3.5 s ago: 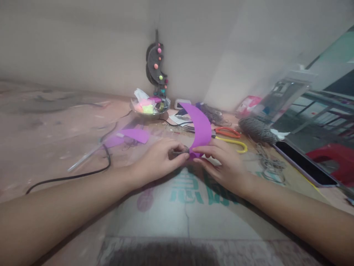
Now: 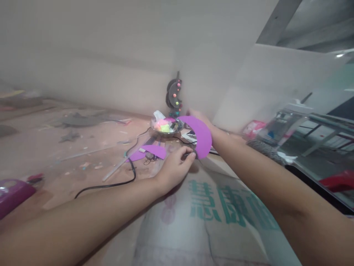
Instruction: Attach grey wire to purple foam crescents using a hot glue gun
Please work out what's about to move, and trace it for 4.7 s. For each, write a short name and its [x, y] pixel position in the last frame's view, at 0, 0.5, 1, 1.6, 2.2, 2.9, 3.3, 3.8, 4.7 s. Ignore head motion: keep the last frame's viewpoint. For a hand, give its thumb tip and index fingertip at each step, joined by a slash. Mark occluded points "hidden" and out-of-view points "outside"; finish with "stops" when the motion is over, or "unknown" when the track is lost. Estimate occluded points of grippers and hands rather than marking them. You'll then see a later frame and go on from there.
purple foam crescent with grey tip and wire: [203, 135] [202, 137] [208, 143] [209, 147] [211, 152] [210, 147] [211, 148] [210, 147] [218, 153]
small metal thread snips: hidden hidden hidden [218, 167] [217, 170] [213, 172] [210, 175] [218, 178] [226, 168]
left hand: [194, 154]/[195, 159] [195, 156]/[196, 160] [199, 161]/[199, 166] [199, 164]/[199, 170] [200, 165]/[196, 174] [199, 160]/[195, 169] [200, 162]/[197, 171] [199, 160]/[196, 170] [203, 169]/[201, 177]

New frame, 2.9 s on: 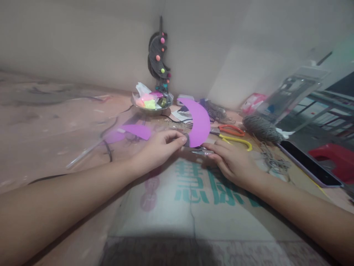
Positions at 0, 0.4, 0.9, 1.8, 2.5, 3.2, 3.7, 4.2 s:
purple foam crescent with grey tip and wire: [201, 122] [202, 123] [201, 122] [210, 128] [213, 126] [219, 128] [217, 126] [216, 128]
small metal thread snips: [203, 151] [199, 155] [207, 157] [219, 146] [229, 125] [165, 100] [169, 106] [167, 117]
left hand: [187, 138]/[182, 149] [188, 140]/[185, 151] [187, 139]/[183, 150] [191, 148]/[189, 157] [188, 141]/[186, 144] [192, 142]/[187, 145] [192, 147]/[190, 147] [192, 148]/[190, 148]
right hand: [210, 155]/[201, 146] [207, 157]/[199, 151] [213, 163]/[202, 151] [217, 150]/[216, 140] [229, 129]/[225, 130] [163, 101]/[161, 99] [204, 131]/[197, 122] [168, 115]/[170, 117]

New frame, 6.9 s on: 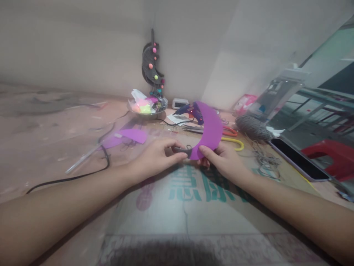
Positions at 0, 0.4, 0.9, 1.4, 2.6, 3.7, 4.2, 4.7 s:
purple foam crescent with grey tip and wire: [212, 129] [209, 132] [205, 133] [205, 134] [204, 135] [205, 132] [196, 137] [207, 127]
left hand: [187, 153]/[184, 152] [189, 159]/[187, 156] [188, 159]/[184, 158] [188, 158]/[187, 159] [184, 155]/[185, 160] [185, 153]/[185, 149] [189, 159]/[190, 159] [185, 151]/[182, 153]
right hand: [199, 147]/[199, 160] [194, 154]/[195, 162] [191, 156]/[191, 163] [191, 156]/[192, 163] [191, 155]/[193, 161] [193, 149]/[193, 157] [188, 157]/[191, 160] [195, 144]/[197, 150]

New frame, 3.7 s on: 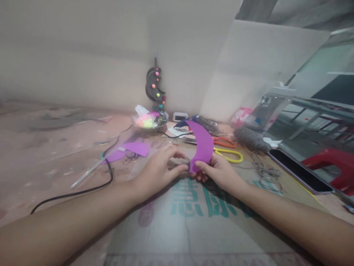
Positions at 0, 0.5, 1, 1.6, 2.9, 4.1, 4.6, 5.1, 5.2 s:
purple foam crescent with grey tip and wire: [204, 145] [196, 150] [206, 141] [206, 141] [210, 140] [195, 144] [193, 145] stops
left hand: [186, 166]/[186, 161] [190, 171]/[191, 171] [186, 164]/[183, 165] [187, 166]/[184, 161] [167, 144]/[169, 153] [191, 170]/[191, 168] [190, 170]/[189, 171] stops
right hand: [193, 162]/[193, 169] [189, 169]/[192, 172] [195, 157]/[198, 162] [193, 160]/[195, 171] [195, 157]/[196, 168] [191, 167]/[190, 167] stops

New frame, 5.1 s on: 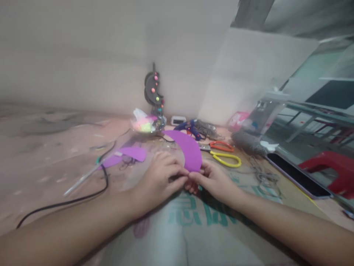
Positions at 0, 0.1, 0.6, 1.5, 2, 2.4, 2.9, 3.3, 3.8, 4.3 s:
purple foam crescent with grey tip and wire: [191, 151] [191, 152] [200, 147] [205, 151] [205, 146] [206, 146] [204, 147] stops
left hand: [187, 176]/[188, 177] [186, 177]/[188, 179] [182, 168]/[180, 167] [181, 162]/[177, 174] [181, 162]/[175, 173] [181, 165]/[180, 161] [184, 174]/[185, 168] [187, 174]/[186, 163] [184, 171]/[179, 174] [184, 169]/[179, 174]
right hand: [187, 172]/[188, 173] [186, 174]/[188, 175] [195, 162]/[193, 164] [199, 156]/[199, 160] [196, 158]/[198, 165] [197, 158]/[197, 167] [197, 159]/[198, 168] [196, 160]/[197, 170] [190, 168]/[193, 178] [190, 171]/[192, 180]

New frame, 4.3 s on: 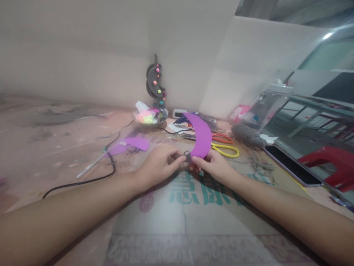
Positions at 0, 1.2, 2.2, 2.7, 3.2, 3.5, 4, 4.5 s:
purple foam crescent with grey tip and wire: [203, 135] [199, 132] [195, 133] [206, 134] [194, 185] [189, 190] [184, 183] [191, 176]
left hand: [184, 158]/[180, 162] [181, 153]/[177, 158] [182, 154]/[179, 160] [184, 155]/[183, 158] [183, 151]/[181, 155] [184, 154]/[183, 159] [179, 149]/[178, 152] [179, 148]/[181, 147]
right hand: [190, 159]/[192, 167] [189, 162]/[190, 166] [203, 149]/[201, 151] [201, 152]/[202, 156] [204, 160]/[199, 158] [195, 162]/[188, 143] [197, 172]/[190, 172] [222, 143]/[217, 134]

